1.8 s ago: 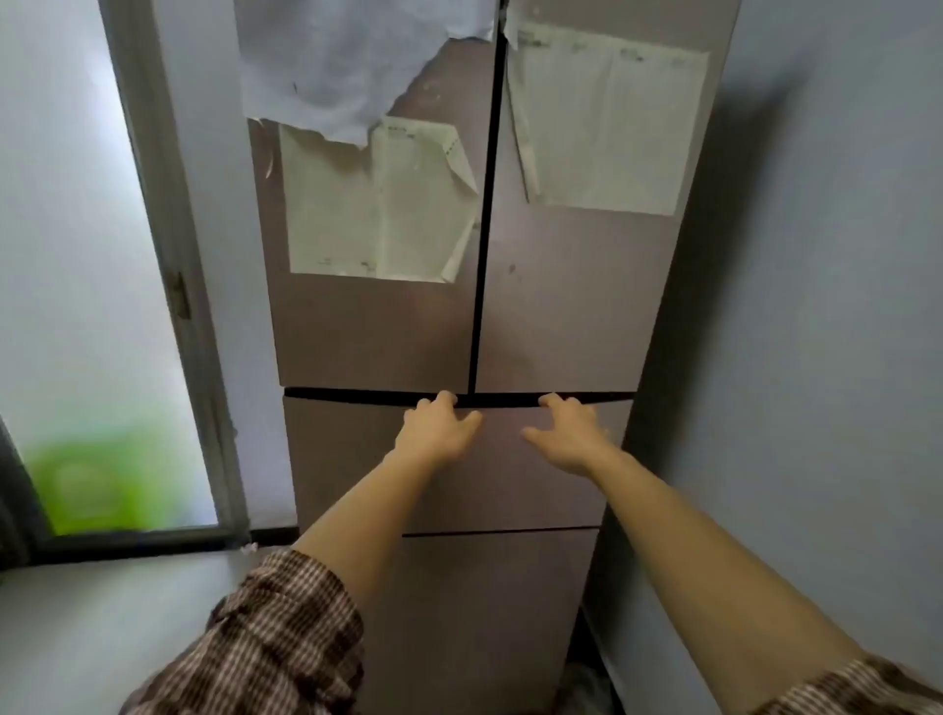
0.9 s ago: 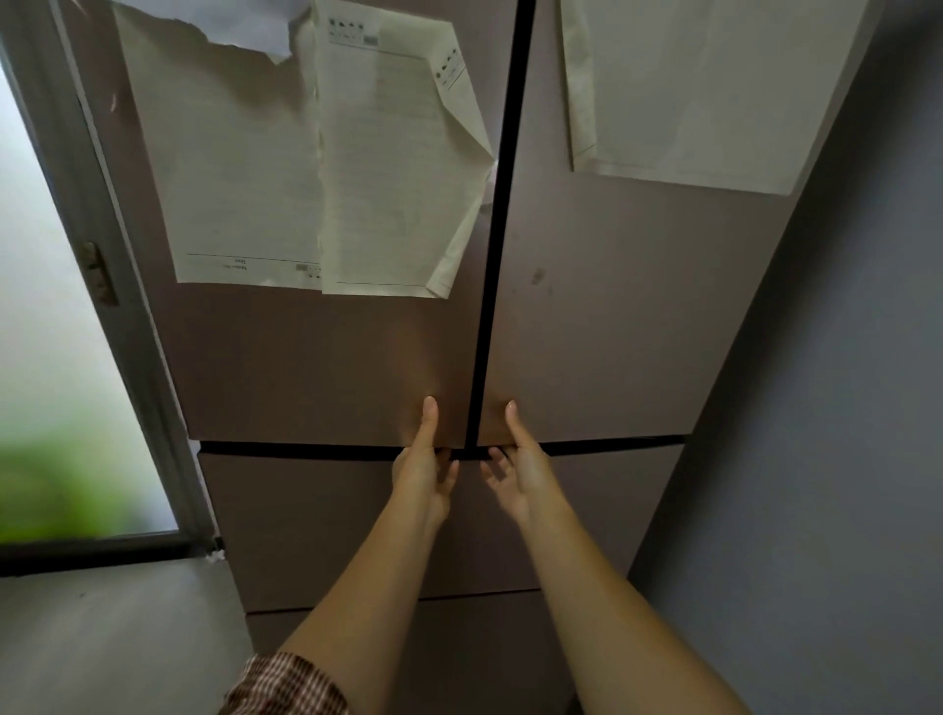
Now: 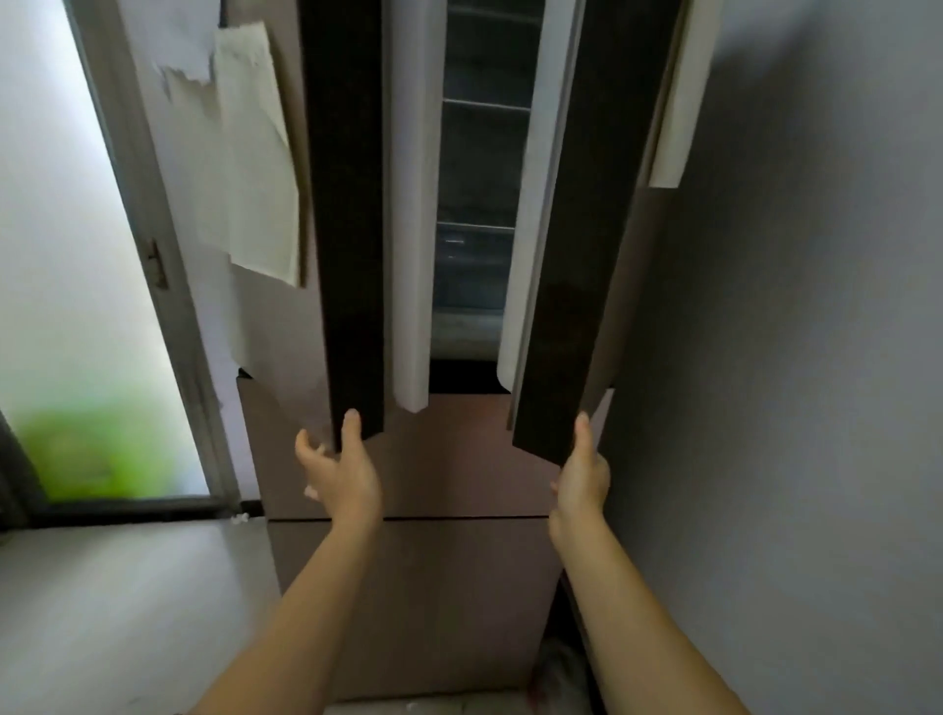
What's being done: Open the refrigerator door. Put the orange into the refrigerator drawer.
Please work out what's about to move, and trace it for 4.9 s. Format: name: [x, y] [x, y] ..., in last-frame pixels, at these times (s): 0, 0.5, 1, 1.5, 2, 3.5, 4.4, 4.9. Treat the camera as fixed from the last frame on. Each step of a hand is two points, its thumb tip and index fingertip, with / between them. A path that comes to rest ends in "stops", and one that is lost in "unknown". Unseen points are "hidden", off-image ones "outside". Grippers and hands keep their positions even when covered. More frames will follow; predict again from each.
left refrigerator door: [287, 199] [192, 171] [93, 130] [73, 178] stops
right refrigerator door: [604, 206] [752, 194] [780, 169] [632, 266] stops
left hand: [353, 413]/[305, 429] [403, 415]/[379, 327] [268, 435]/[234, 347] [228, 449]/[191, 383] outside unknown
right hand: [575, 419]/[580, 440] [566, 396]/[661, 353] [656, 403]/[763, 371] [389, 436]/[430, 382] outside unknown

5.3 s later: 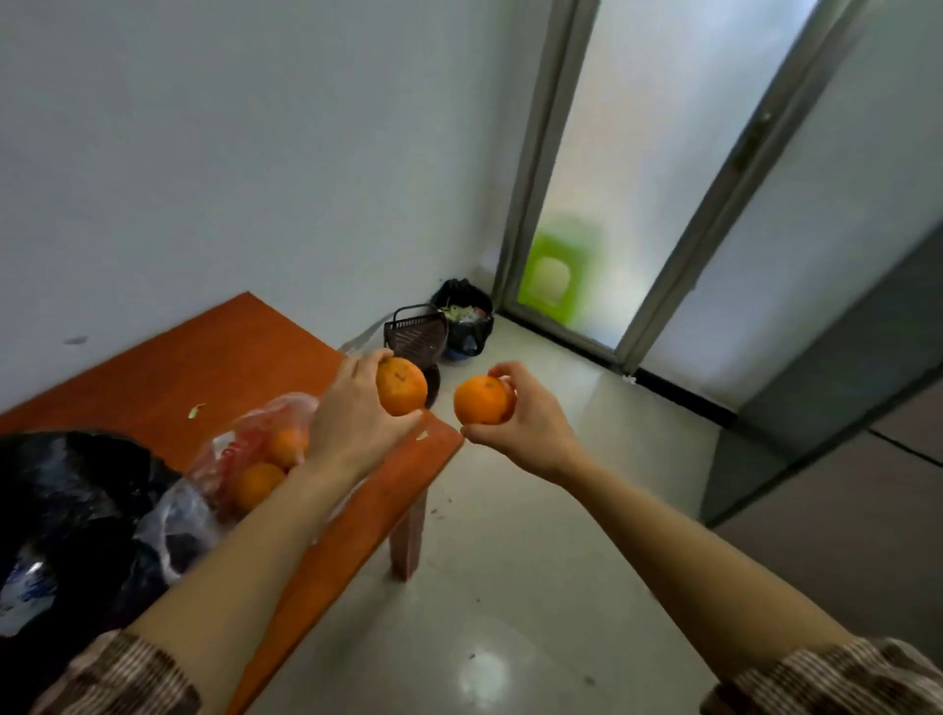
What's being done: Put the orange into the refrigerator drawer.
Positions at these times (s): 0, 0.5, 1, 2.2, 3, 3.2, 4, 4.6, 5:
orange: [399, 386] outside outside outside outside outside outside stops
orange: [483, 401] outside outside outside outside outside outside outside hidden
left hand: [423, 411]/[392, 350] outside outside outside outside outside outside outside [942, 472]/[887, 442]
right hand: [465, 428]/[488, 374] outside outside outside outside outside outside outside outside

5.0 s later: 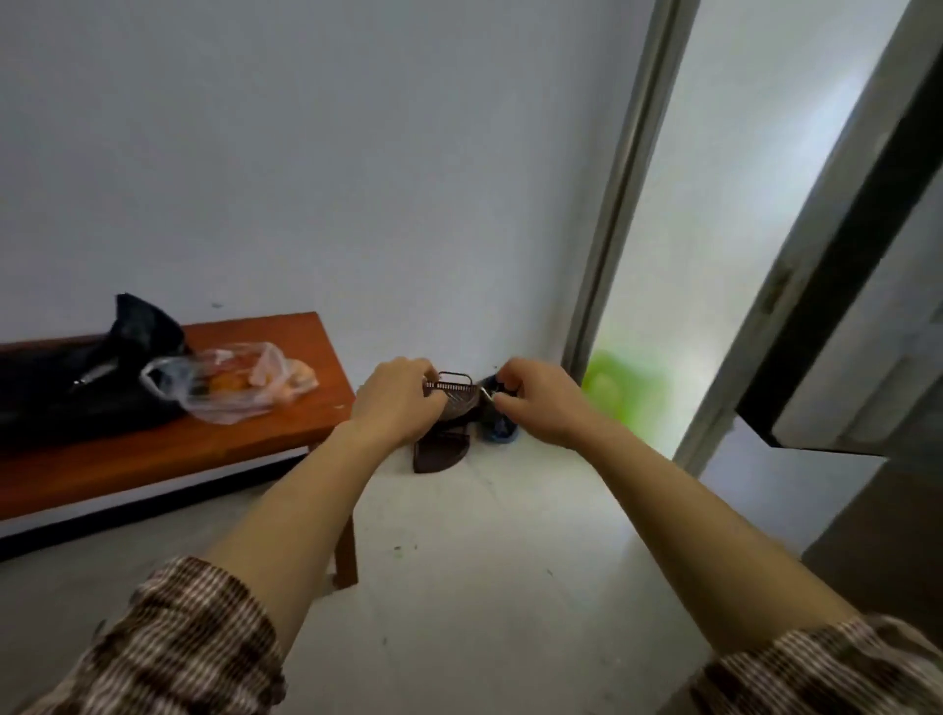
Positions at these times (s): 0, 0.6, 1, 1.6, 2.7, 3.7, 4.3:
orange: [225, 385] [208, 357] [203, 348] [220, 376] [327, 335] outside outside
orange: hidden [230, 339] [226, 340] [245, 363] [368, 347] outside outside
clear plastic bag with red print: [233, 380] [233, 380] [226, 373] [244, 400] [236, 380] stops
left hand: [440, 386]/[438, 372] [220, 350]/[224, 348] [210, 360]/[215, 352] [229, 396]/[231, 371] [353, 371]/[360, 324] outside outside
right hand: [500, 392]/[501, 383] [268, 356]/[273, 348] [237, 349]/[240, 347] [254, 375]/[253, 364] [355, 368]/[392, 331] outside outside

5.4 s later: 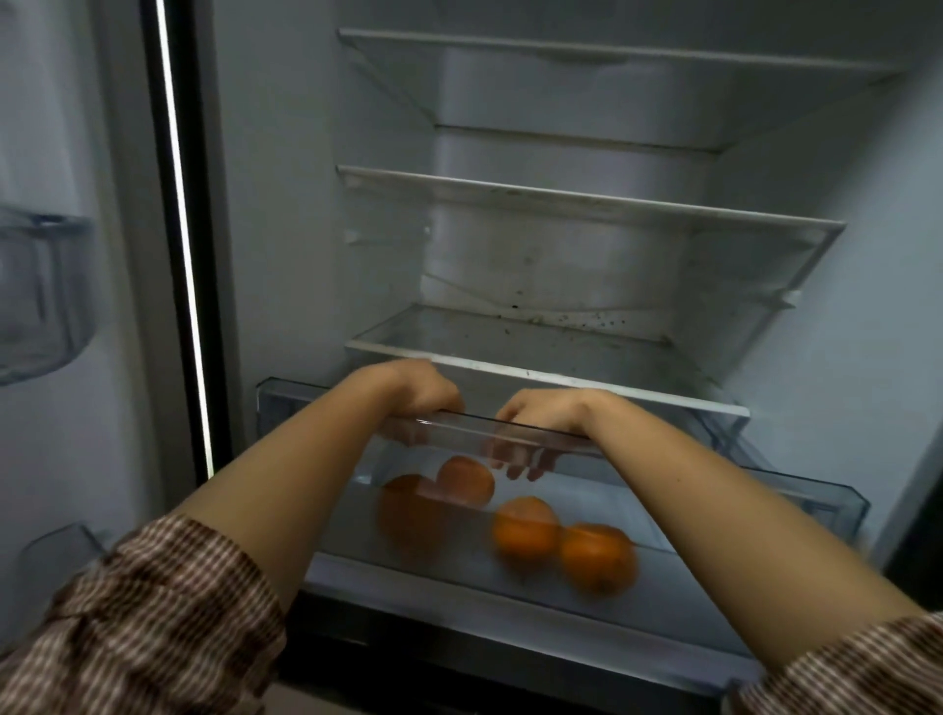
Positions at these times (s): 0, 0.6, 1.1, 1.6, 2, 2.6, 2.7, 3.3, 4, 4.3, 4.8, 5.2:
left hand: [451, 411]/[438, 428] [290, 466]/[307, 421] unknown
right hand: [498, 453]/[493, 461] [426, 443]/[435, 420] unknown

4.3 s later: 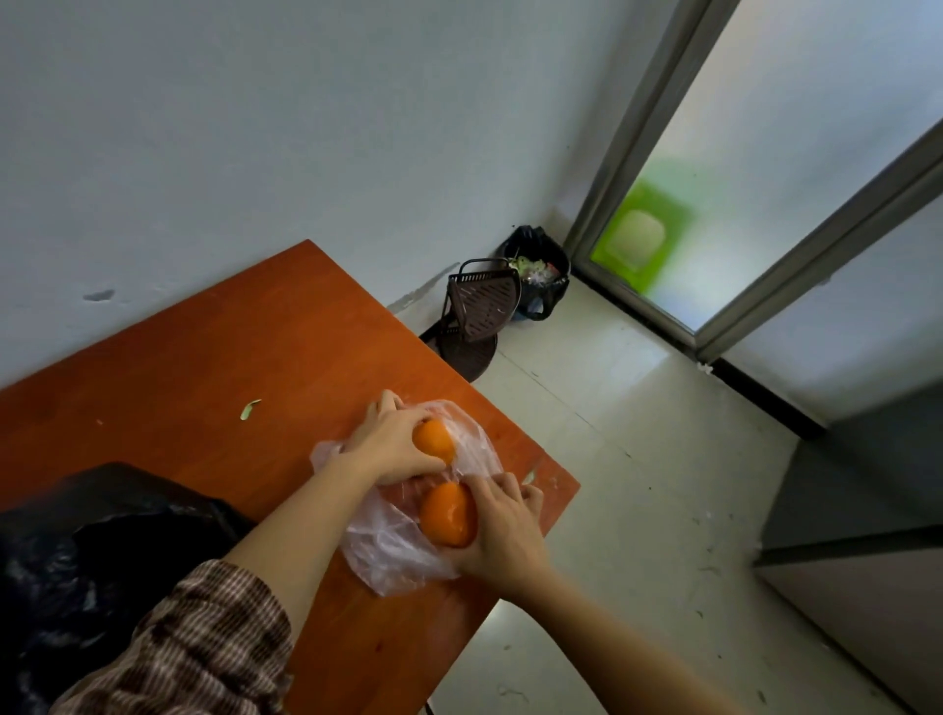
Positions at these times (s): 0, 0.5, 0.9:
orange: [448, 513] [491, 488] [534, 455]
left hand: [446, 463]/[435, 412] [447, 483]/[433, 425] [452, 478]/[441, 415]
right hand: [423, 544]/[452, 468] [469, 506]/[496, 471] [514, 481]/[528, 443]

